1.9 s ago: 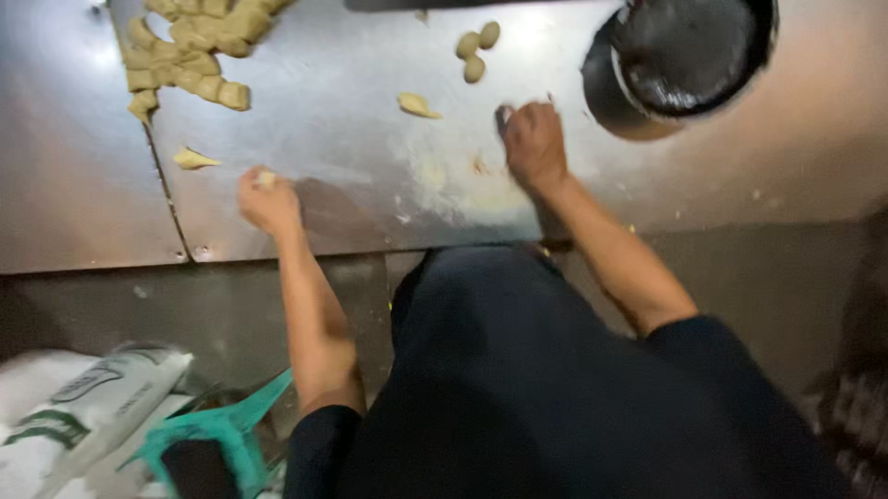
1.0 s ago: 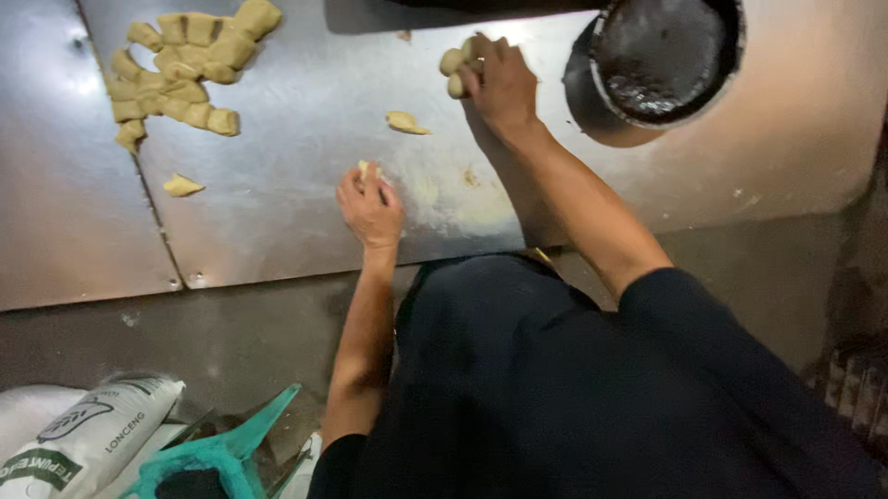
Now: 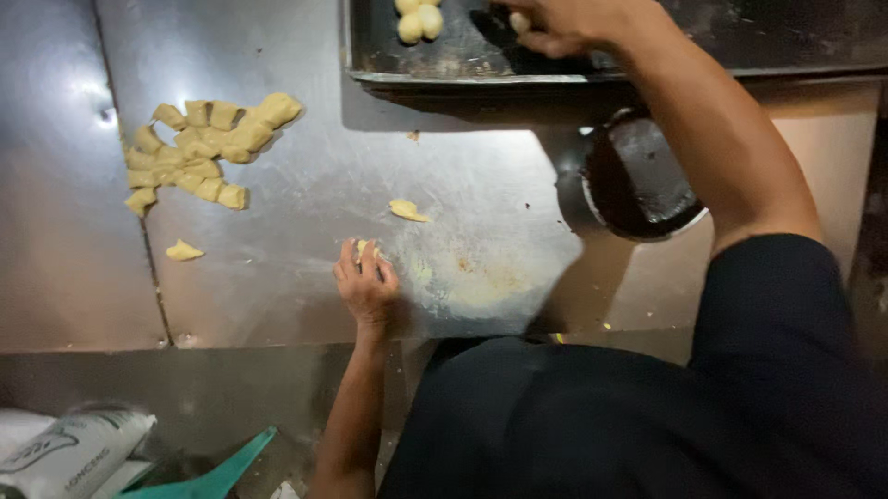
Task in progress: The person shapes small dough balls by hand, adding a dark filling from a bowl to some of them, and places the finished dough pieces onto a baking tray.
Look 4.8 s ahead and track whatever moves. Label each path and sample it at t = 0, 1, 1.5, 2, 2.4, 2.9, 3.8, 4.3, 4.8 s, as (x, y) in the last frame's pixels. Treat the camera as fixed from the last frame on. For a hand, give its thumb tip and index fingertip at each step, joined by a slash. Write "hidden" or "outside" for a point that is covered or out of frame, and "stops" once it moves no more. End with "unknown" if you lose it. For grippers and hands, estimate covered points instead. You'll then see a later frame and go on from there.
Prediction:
cluster of dough balls: (520, 22) (593, 88) stops
small dough piece: (365, 251) (602, 305) (556, 318) (604, 254) (608, 287) (587, 342) hidden hidden hidden
small dough piece: (140, 201) (140, 201) (140, 201) (140, 201) (140, 201) (163, 212) (196, 228) (178, 228) (377, 288)
left hand: (374, 260)/(368, 242) (595, 321)/(593, 304) (509, 237)/(528, 266) (555, 230)/(569, 223) (588, 278)/(593, 259) (556, 327)/(559, 298) (187, 215)/(177, 204) (194, 221)/(189, 221) (380, 282)/(375, 274)
right hand: (521, 43)/(513, 8) (562, 273)/(563, 260) (578, 318)/(568, 312) (624, 255)/(605, 247) (618, 326)/(633, 307) (597, 378)/(618, 367) (550, 233)/(546, 221) (545, 228)/(547, 221) (533, 249)/(534, 242)

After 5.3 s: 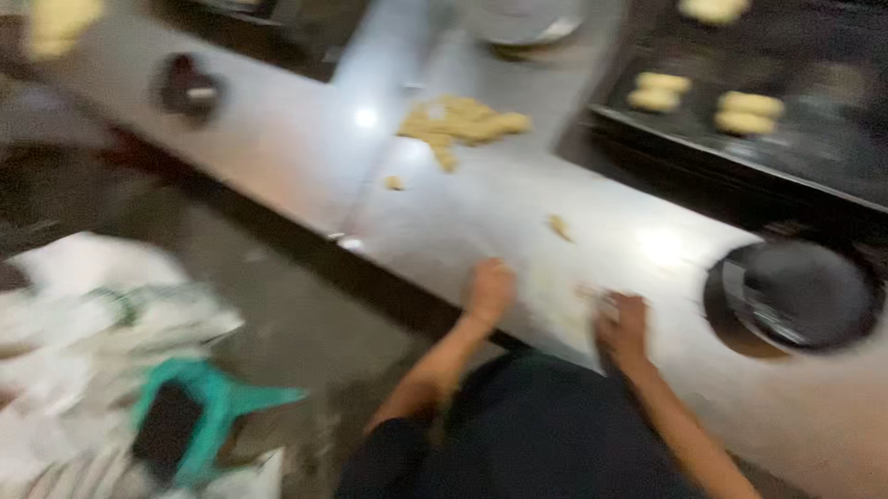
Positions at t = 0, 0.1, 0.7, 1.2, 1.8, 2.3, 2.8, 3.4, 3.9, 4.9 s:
small dough piece: hidden hidden (621, 324) (622, 245) stops
small dough piece: (497, 268) (498, 270) (505, 280) (542, 286) (624, 358) (761, 334) (715, 290) (711, 281) (651, 282) hidden
left hand: (505, 272)/(504, 268) (490, 279)/(489, 276) (506, 281)/(505, 276) (535, 287)/(531, 277) (611, 275)/(607, 318) (700, 288)/(708, 301) (684, 284)/(687, 270) (672, 270)/(692, 267) (644, 286)/(656, 246) (517, 276)/(522, 267)
right hand: (592, 306)/(598, 289) (596, 294)/(602, 282) (619, 322)/(627, 319) (582, 258)/(584, 256) (655, 344)/(640, 349) (768, 338)/(752, 324) (710, 321)/(729, 311) (693, 290)/(721, 292) (685, 336)/(684, 328) (640, 310)/(642, 304)

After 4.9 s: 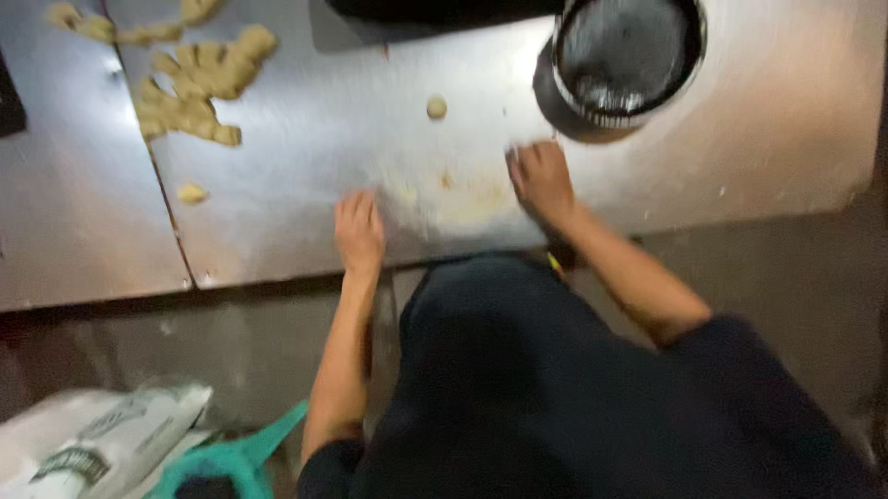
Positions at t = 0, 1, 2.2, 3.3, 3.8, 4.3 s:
small dough piece: hidden (431, 102) (409, 122) stops
small dough scrap: hidden (348, 216) (578, 116) (449, 159) (495, 208) hidden
left hand: (372, 203)/(371, 191) (358, 228)/(355, 212) (503, 121)/(534, 130) (439, 150)/(440, 112) (481, 184)/(488, 174) (257, 133)/(230, 130)
right hand: (498, 164)/(496, 158) (424, 112)/(423, 90) (579, 120)/(567, 113) (472, 185)/(477, 177) (524, 192)/(511, 181) (507, 137)/(500, 128)

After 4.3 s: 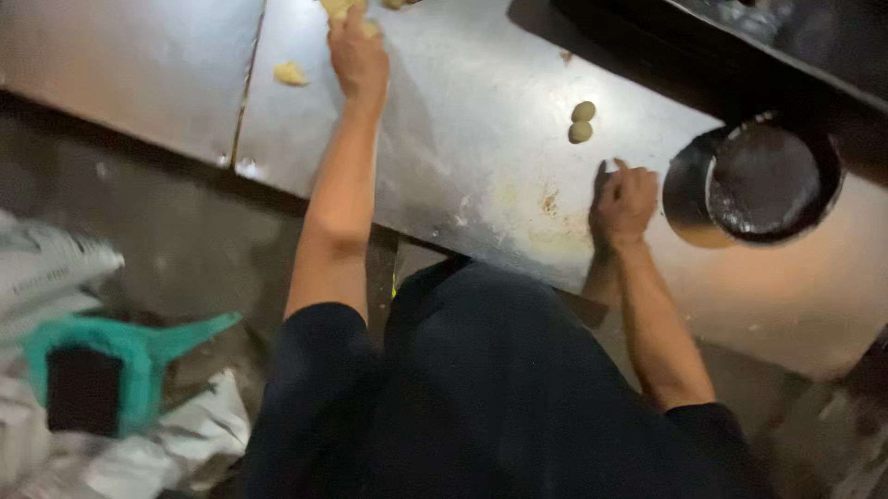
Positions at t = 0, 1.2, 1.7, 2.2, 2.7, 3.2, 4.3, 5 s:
small dough scrap: hidden (597, 126) (589, 76) stops
small dough piece: (366, 29) (457, 147) (436, 129) (427, 150) (421, 181) hidden (706, 207) (684, 174)
left hand: (381, 33)/(355, 12) (433, 155)/(436, 138) (428, 153)/(430, 137) (417, 168)/(419, 148) (417, 182)/(415, 166) (665, 261)/(672, 256) (636, 130)/(638, 156) (635, 146)/(652, 124)
right hand: (616, 179)/(617, 168) (580, 129)/(589, 118) unknown

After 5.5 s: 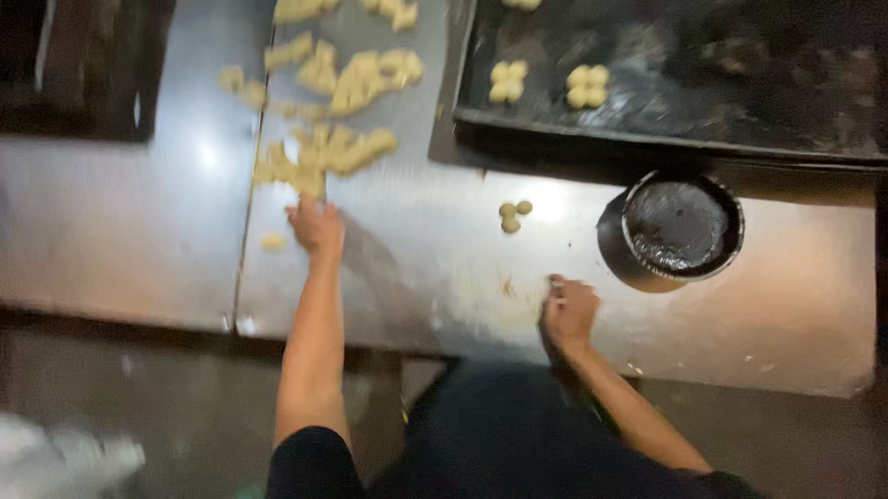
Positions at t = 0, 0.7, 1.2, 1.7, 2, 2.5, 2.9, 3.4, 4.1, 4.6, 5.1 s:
small dough piece: hidden hidden hidden (501, 218) (529, 196) (588, 152) (645, 108) stops
small dough piece: (311, 194) (438, 260) (428, 264) (414, 256) (412, 255) (423, 263) (478, 264) (577, 309) (615, 265) (606, 235) (632, 252)
left hand: (333, 213)/(311, 202) (432, 264)/(418, 250) (424, 272)/(424, 259) (421, 276)/(421, 265) (420, 278)/(420, 267) (426, 277)/(421, 262) (481, 264)/(476, 251) (556, 247)/(552, 284) (564, 231)/(579, 248) (560, 233)/(562, 211) (570, 240)/(575, 230)
right hand: (561, 288)/(561, 275) (536, 280)/(538, 270) (529, 282)/(531, 279) (492, 209)/(502, 199) (465, 218)/(472, 214) unknown

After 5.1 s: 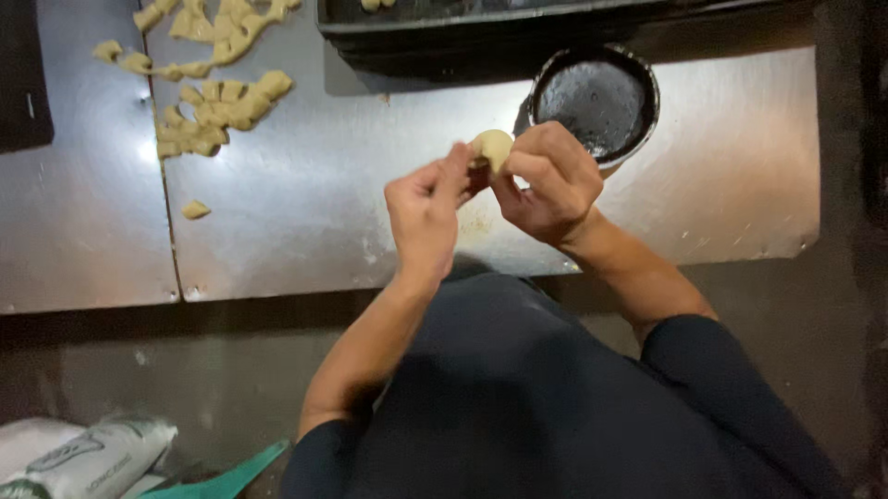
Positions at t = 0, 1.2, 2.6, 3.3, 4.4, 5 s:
small dough piece: (493, 148) hidden (432, 171) (428, 148) stops
small dough piece: (168, 148) (154, 143) (310, 227) (525, 195) (522, 161) (451, 162)
left hand: (460, 149)/(470, 137) (192, 160)/(177, 143) (343, 242)/(334, 228) (431, 158)/(461, 214) (474, 150)/(488, 150) (444, 161)/(449, 136)
right hand: (472, 157)/(486, 149) (458, 169)/(454, 163) (430, 172)/(437, 162) (510, 205)/(500, 219) (503, 153)/(515, 152) (468, 180)/(476, 167)

